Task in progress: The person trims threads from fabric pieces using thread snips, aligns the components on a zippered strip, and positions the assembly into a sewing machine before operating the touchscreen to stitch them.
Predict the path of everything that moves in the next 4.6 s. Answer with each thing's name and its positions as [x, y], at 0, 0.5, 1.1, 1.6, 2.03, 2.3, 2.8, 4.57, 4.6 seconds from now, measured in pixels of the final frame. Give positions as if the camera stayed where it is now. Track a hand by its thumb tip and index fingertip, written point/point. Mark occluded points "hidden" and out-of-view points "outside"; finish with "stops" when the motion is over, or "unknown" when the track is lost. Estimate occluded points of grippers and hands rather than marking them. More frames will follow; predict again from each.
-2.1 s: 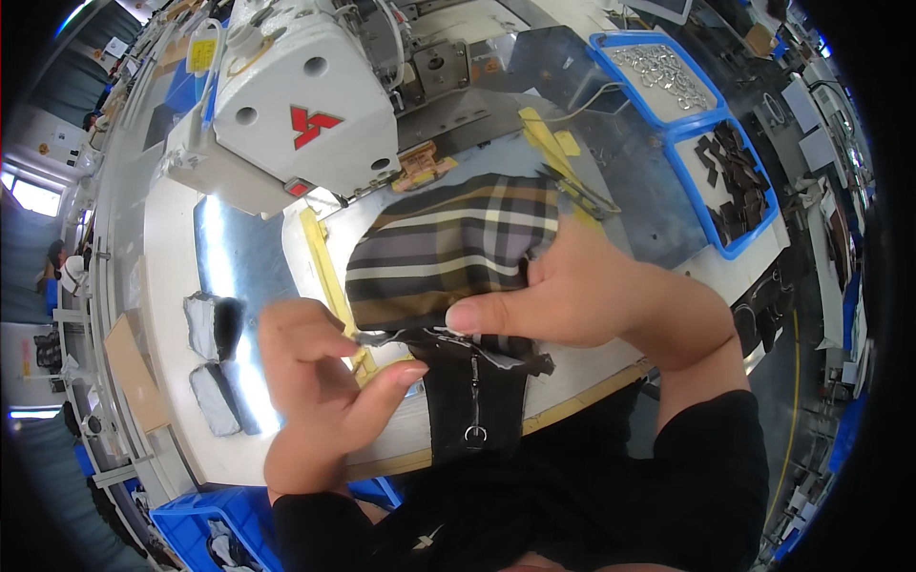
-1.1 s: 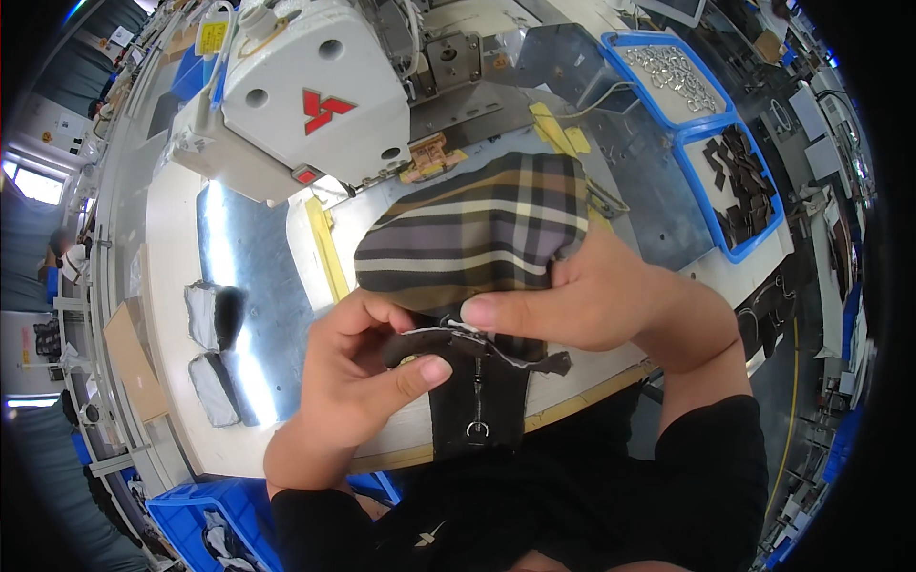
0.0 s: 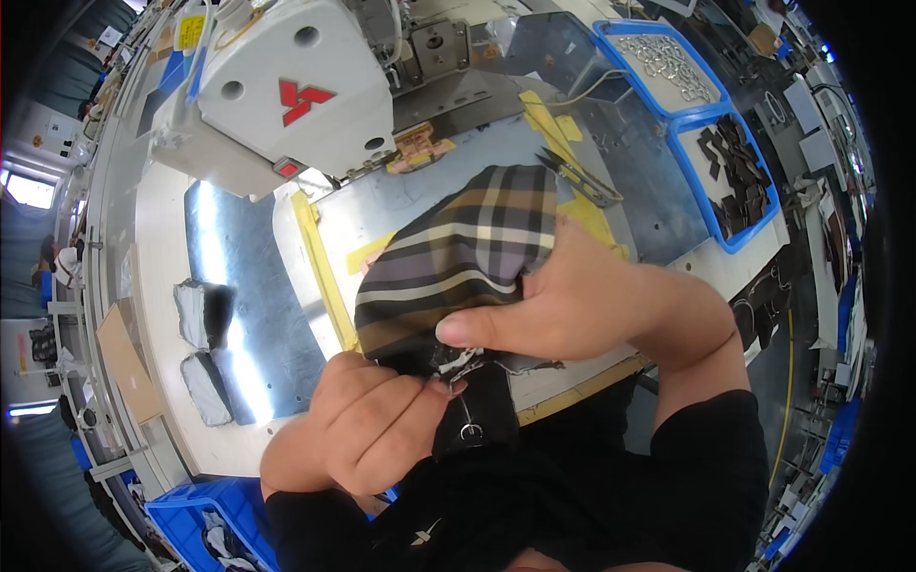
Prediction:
dark zippered strip with plaid lining: [455, 297] [463, 284] [474, 295] [475, 307] [462, 300] [460, 300] [457, 293] [467, 297] [466, 297]
left hand: [437, 380]/[438, 400] [403, 331]/[342, 331] [443, 368]/[417, 361] [436, 361]/[419, 364] [412, 352]/[400, 357] [421, 358]/[410, 363] [417, 329]/[394, 314] [408, 341]/[404, 327] [406, 343]/[399, 334]
right hand: [451, 332]/[418, 277] [457, 315]/[414, 252] [447, 347]/[437, 311] [466, 359]/[465, 328] [439, 337]/[426, 279] [437, 344]/[424, 276] [437, 328]/[430, 291] [460, 256]/[437, 231] [461, 256]/[438, 232]

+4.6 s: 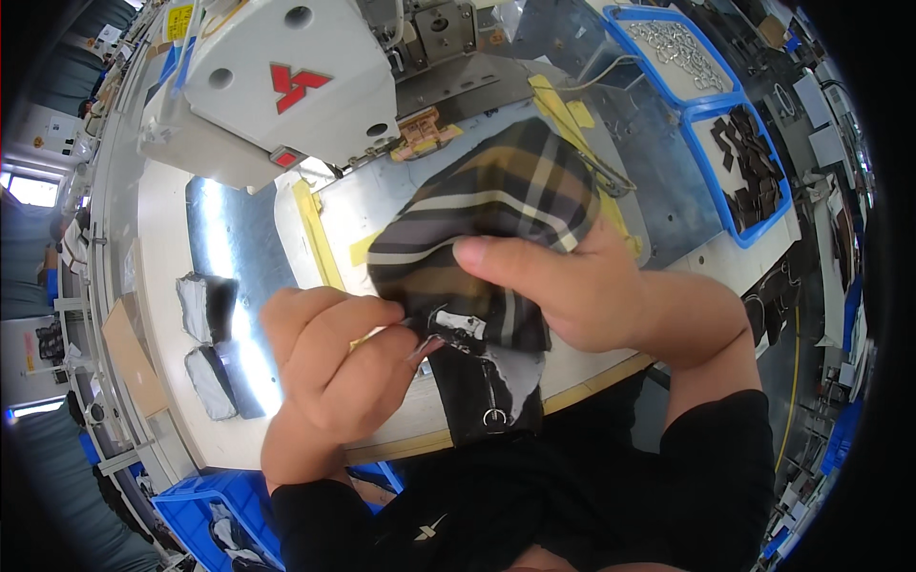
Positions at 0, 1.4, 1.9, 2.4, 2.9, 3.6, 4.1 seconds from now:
dark zippered strip with plaid lining: [475, 293] [455, 299] [443, 308] [444, 340] [447, 348] [439, 359] [416, 367]
left hand: [411, 339]/[404, 330] [424, 380]/[457, 401] [431, 385]/[443, 391] [424, 405]/[432, 416] [450, 420]/[466, 431] [434, 401]/[435, 415] [395, 548]/[358, 435]
right hand: [470, 251]/[445, 223] [453, 353]/[430, 281] [453, 306]/[430, 216] [508, 320]/[490, 316] [500, 365]/[505, 366] [507, 389]/[474, 376] [489, 388]/[486, 378]

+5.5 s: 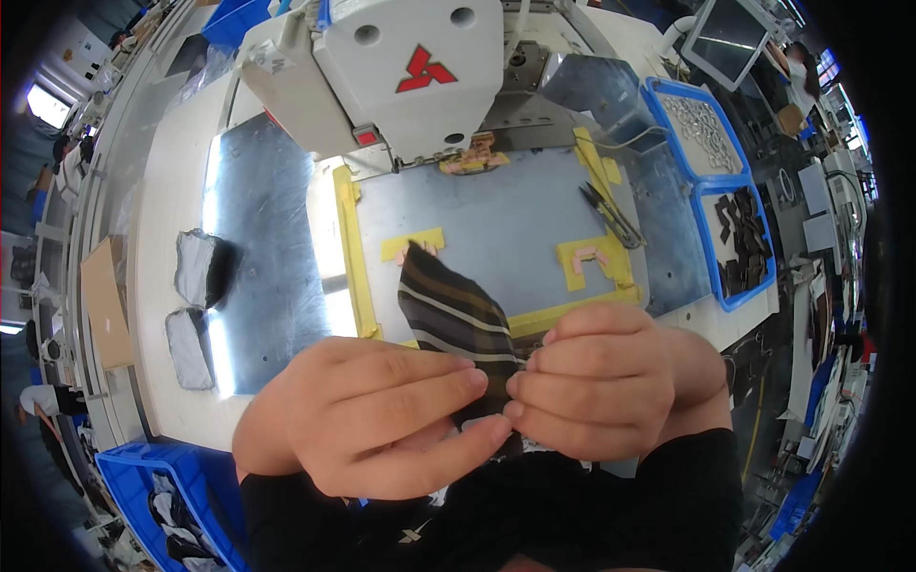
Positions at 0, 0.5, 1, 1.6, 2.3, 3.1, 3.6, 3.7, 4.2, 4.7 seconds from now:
dark zippered strip with plaid lining: [465, 350] [492, 346] [481, 353] [487, 357] [492, 382] [506, 293] [506, 284] [509, 282] [508, 291] [503, 280]
left hand: [458, 414]/[477, 413] [478, 462]/[487, 418] [463, 402]/[489, 405] [464, 397]/[493, 401] [462, 382]/[482, 372] [503, 286]/[478, 204] [501, 292]/[472, 193] [502, 288]/[471, 190] [499, 289]/[467, 195] [495, 294]/[466, 197]
right hand: [529, 404]/[530, 403] [545, 393]/[542, 390] [545, 389]/[538, 391] [536, 435]/[533, 421] [529, 376]/[522, 362] [493, 193]/[520, 196] [501, 187]/[527, 192] [503, 185]/[525, 181] [494, 243]/[498, 205] [494, 241]/[495, 191]

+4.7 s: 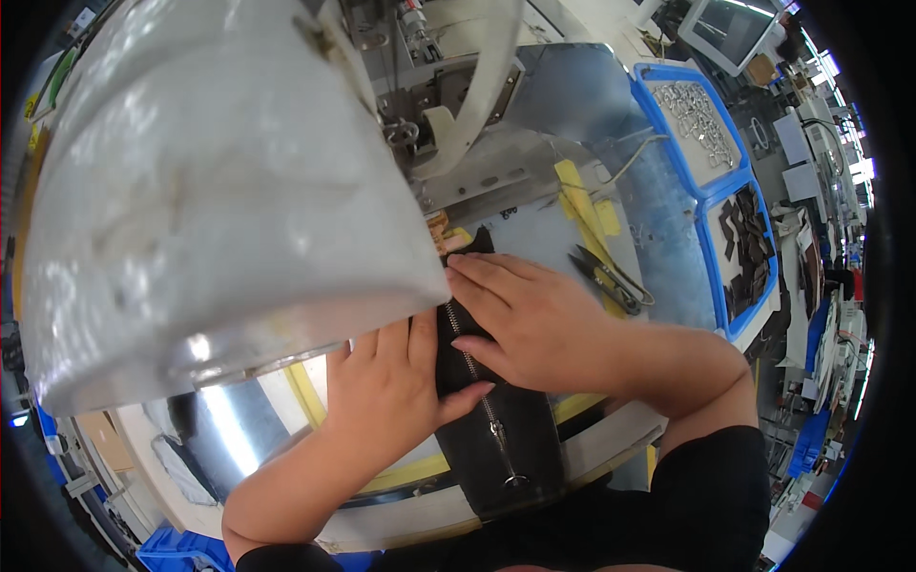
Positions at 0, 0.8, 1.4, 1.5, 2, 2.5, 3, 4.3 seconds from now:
left hand: [476, 390]/[422, 288] [470, 382]/[423, 283] [472, 386]/[420, 285] [470, 386]/[420, 286] [475, 391]/[445, 304] [483, 378]/[439, 279] [483, 369]/[440, 279] [467, 367]/[427, 283]
right hand: [466, 344]/[457, 276] [464, 345]/[456, 277] [463, 343]/[456, 277] [464, 343]/[457, 277] [479, 358]/[472, 290] [485, 244]/[513, 242] [481, 232]/[499, 234] [466, 334]/[454, 278]

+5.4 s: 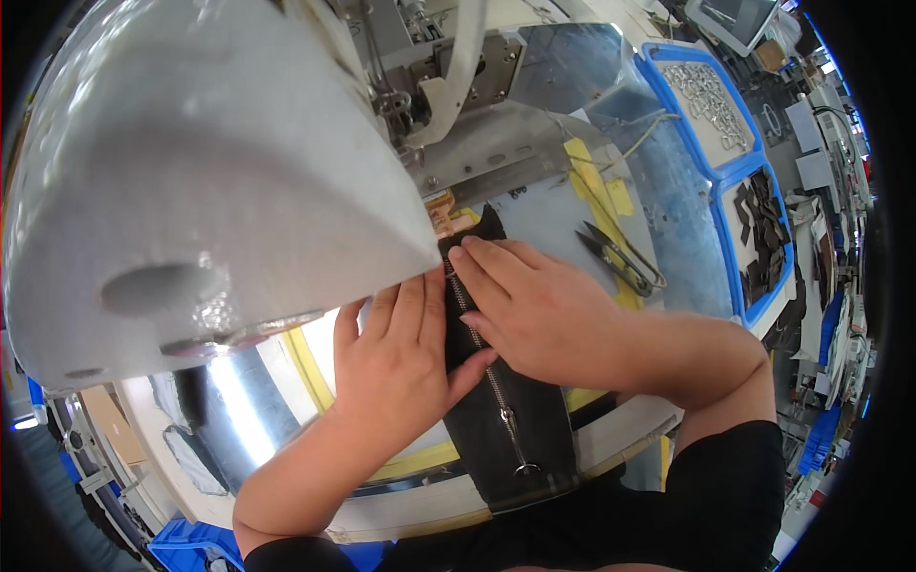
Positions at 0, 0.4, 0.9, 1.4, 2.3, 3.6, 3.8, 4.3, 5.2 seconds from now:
dark zippered strip with plaid lining: [494, 375] [494, 376] [495, 376] [487, 368] [489, 365] [493, 373] [494, 376] [496, 384] [497, 426]
light grey zippered pouch: [178, 398] [178, 398] [178, 398] [178, 398] [178, 398] [178, 398] [178, 398] [178, 398] [438, 361]
left hand: [483, 353]/[430, 264] [481, 353]/[434, 267] [487, 359]/[444, 274] [466, 347]/[406, 259] [452, 338]/[419, 268] [471, 343]/[442, 266] [473, 346]/[447, 272] [459, 356]/[435, 302] [449, 481]/[434, 484]
right hand: [480, 318]/[465, 259] [476, 322]/[464, 261] [477, 327]/[466, 260] [486, 311]/[494, 226] [485, 319]/[489, 247] [485, 324]/[463, 256] [488, 322]/[469, 264] [492, 301]/[473, 252] [471, 424]/[441, 339]

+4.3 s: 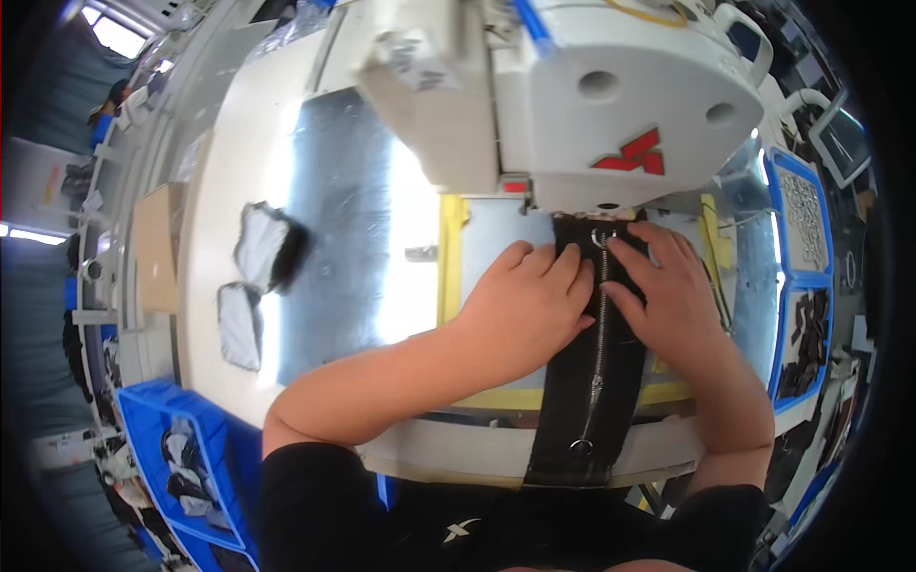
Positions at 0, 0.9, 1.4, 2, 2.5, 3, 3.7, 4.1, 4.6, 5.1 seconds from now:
dark zippered strip with plaid lining: [595, 355] [606, 374] stops
light grey zippered pouch: [268, 246] [538, 318] [505, 344] [487, 376] [498, 388] [510, 397] [502, 444] [500, 457] [491, 457] [484, 453]
left hand: [573, 322]/[578, 268] [524, 424]/[531, 411] [481, 364]/[466, 320] [474, 364]/[473, 334] [488, 384]/[486, 349] [494, 378]/[492, 361] [511, 405]/[512, 407] [510, 404]/[517, 409] [514, 402]/[513, 413] [509, 396]/[511, 407]
right hand: [615, 289]/[620, 244] [572, 375]/[578, 295] [577, 372]/[587, 364] [773, 284]/[752, 309] [592, 388]/[628, 343] [582, 388]/[587, 387] [557, 424]/[575, 408] [572, 426]/[564, 421] [564, 440]/[558, 426] [569, 435]/[562, 417]

